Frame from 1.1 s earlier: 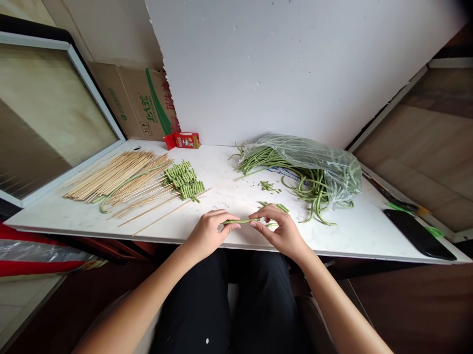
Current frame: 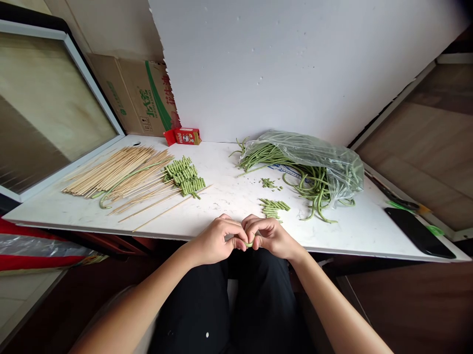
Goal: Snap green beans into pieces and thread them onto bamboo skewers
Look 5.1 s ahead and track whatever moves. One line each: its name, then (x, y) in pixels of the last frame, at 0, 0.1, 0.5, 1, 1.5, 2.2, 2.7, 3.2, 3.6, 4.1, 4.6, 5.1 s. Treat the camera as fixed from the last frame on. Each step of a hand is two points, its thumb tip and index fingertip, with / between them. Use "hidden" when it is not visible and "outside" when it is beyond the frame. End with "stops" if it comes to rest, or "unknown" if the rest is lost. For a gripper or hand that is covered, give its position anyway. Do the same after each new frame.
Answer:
green bean: (246, 244) (245, 238) (241, 222) (244, 221) (244, 225) (241, 232) (218, 213) (228, 215) (231, 224) (239, 222) (238, 218) (240, 223)
left hand: (244, 240)/(247, 249) (244, 236)/(246, 241) (243, 224)/(243, 222) (238, 219)/(237, 223) (233, 219)/(238, 225) (234, 225)/(238, 240) (225, 211)/(230, 213) (229, 216)/(237, 202) (243, 226)/(246, 214) (231, 208)/(221, 222) (242, 220)/(244, 216) (244, 225)/(245, 227)
right hand: (249, 243)/(250, 244) (250, 239)/(250, 238) (247, 227)/(246, 222) (246, 225)/(244, 220) (242, 228)/(241, 223) (243, 232)/(244, 237) (274, 205)/(271, 202) (285, 199)/(283, 199) (245, 225)/(242, 220) (250, 219)/(249, 218) (247, 222)/(247, 217) (247, 223)/(246, 224)

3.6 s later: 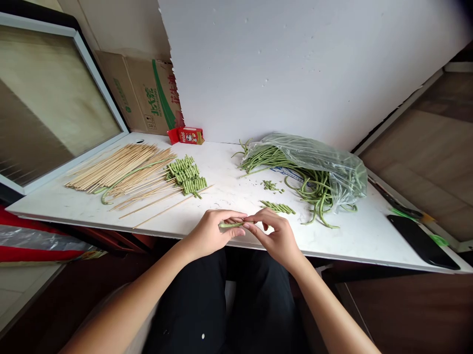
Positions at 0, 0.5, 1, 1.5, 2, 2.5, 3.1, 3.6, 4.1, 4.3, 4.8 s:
green bean: (232, 225) (240, 223) (239, 219) (241, 224) (243, 235) (221, 220) (234, 221) (232, 220) (240, 220) (243, 221) (243, 225)
left hand: (244, 227)/(248, 215) (233, 208)/(222, 222) (243, 221)/(245, 217) (245, 226)/(246, 228) (239, 234)/(241, 246) (229, 218)/(235, 220) (238, 225)/(245, 202) (245, 226)/(236, 197) (239, 217)/(243, 218) (238, 220)/(243, 222) (235, 222)/(240, 232)
right hand: (246, 226)/(243, 221) (252, 221)/(250, 220) (248, 224)/(248, 218) (249, 225)/(248, 225) (246, 234)/(246, 243) (283, 208)/(280, 207) (272, 208)/(268, 205) (245, 222)/(242, 218) (243, 226)/(243, 217) (244, 225)/(244, 223) (246, 224)/(246, 226)

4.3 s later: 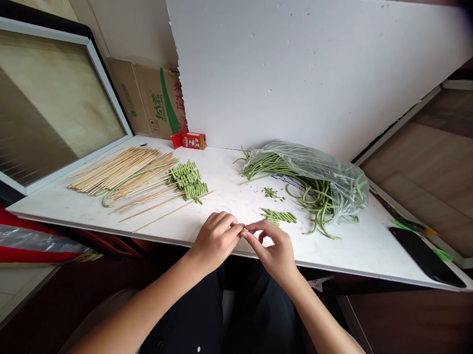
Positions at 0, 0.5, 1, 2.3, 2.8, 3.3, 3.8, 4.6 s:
green bean: (243, 229) (244, 234) (243, 241) (227, 218) (238, 220) (262, 211) (268, 214) (276, 220)
bamboo skewer with bean pieces: (174, 210) (174, 210) (174, 210) (174, 210) (174, 210) (174, 208) (193, 214) (214, 217)
left hand: (239, 228)/(244, 231) (235, 230)/(240, 240) (233, 236)/(239, 249) (226, 206)/(233, 209) (223, 220)/(228, 214) (165, 214)/(167, 217) (174, 218)/(179, 221) (192, 219)/(194, 221)
right hand: (245, 233)/(245, 231) (247, 233)/(247, 235) (246, 238)/(247, 246) (233, 220)/(232, 225) (240, 224)/(238, 229) (264, 214)/(260, 220) (270, 215)/(260, 220) (279, 221)/(270, 221)

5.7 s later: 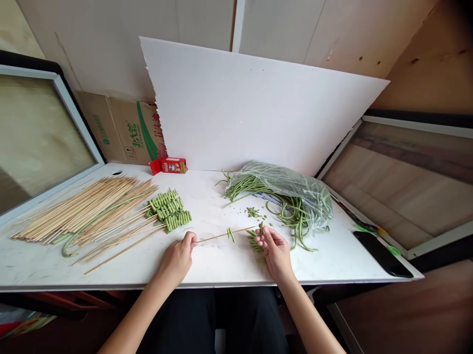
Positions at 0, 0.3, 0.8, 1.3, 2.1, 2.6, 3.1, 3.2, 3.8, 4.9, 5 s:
green bean: (261, 228) (260, 228) (258, 230) (259, 228) (256, 232) (255, 233) (255, 234) (254, 233) (243, 240) (236, 234) (235, 235)
left hand: (187, 247)/(193, 245) (186, 249)/(194, 247) (189, 246)/(194, 246) (189, 246)/(194, 246) (185, 249)/(195, 247) (186, 250)/(196, 248) (187, 251)/(197, 249) (187, 252)/(197, 248) (192, 255)/(202, 252) (191, 248)/(198, 246) (191, 247)/(197, 246)
right hand: (264, 229)/(259, 228) (263, 229)/(257, 228) (260, 229)/(256, 229) (260, 230)/(256, 228) (258, 232)/(255, 231) (256, 232)/(254, 233) (255, 233)/(253, 233) (255, 233)/(253, 235) (243, 240)/(242, 245) (263, 259)/(264, 257) (261, 258)/(264, 259)

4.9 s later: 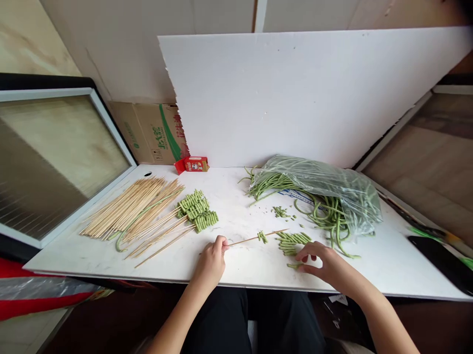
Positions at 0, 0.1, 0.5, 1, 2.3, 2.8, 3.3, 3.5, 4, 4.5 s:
short green bean piece: (293, 265) (293, 266) (297, 236) (293, 233) (293, 234) stops
right hand: (297, 266)/(297, 263) (295, 265)/(297, 266) (300, 242)/(294, 236) (298, 235)/(290, 232) (295, 237)/(292, 233) (294, 237)/(291, 234) (293, 237)/(290, 235) (292, 237)/(290, 236) stops

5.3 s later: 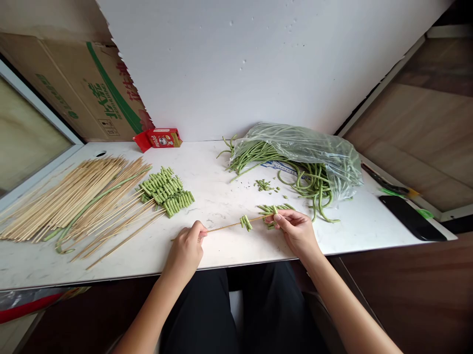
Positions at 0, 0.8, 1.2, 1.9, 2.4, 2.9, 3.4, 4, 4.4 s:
green bean: (248, 222) (249, 219) (248, 221) (248, 223) (248, 225) (248, 224) (252, 227) (246, 214) (246, 212)
short green bean piece: (276, 212) (274, 209) (274, 210) (274, 213) (274, 214) (271, 216) (255, 226) (249, 213) (249, 212)
right hand: (273, 215)/(273, 214) (276, 210)/(273, 211) (276, 212)/(271, 213) (274, 214)/(272, 216) (274, 216)/(272, 218) (274, 215)/(272, 222) (254, 225)/(255, 229) (274, 222)/(272, 222) (275, 227)/(274, 225)

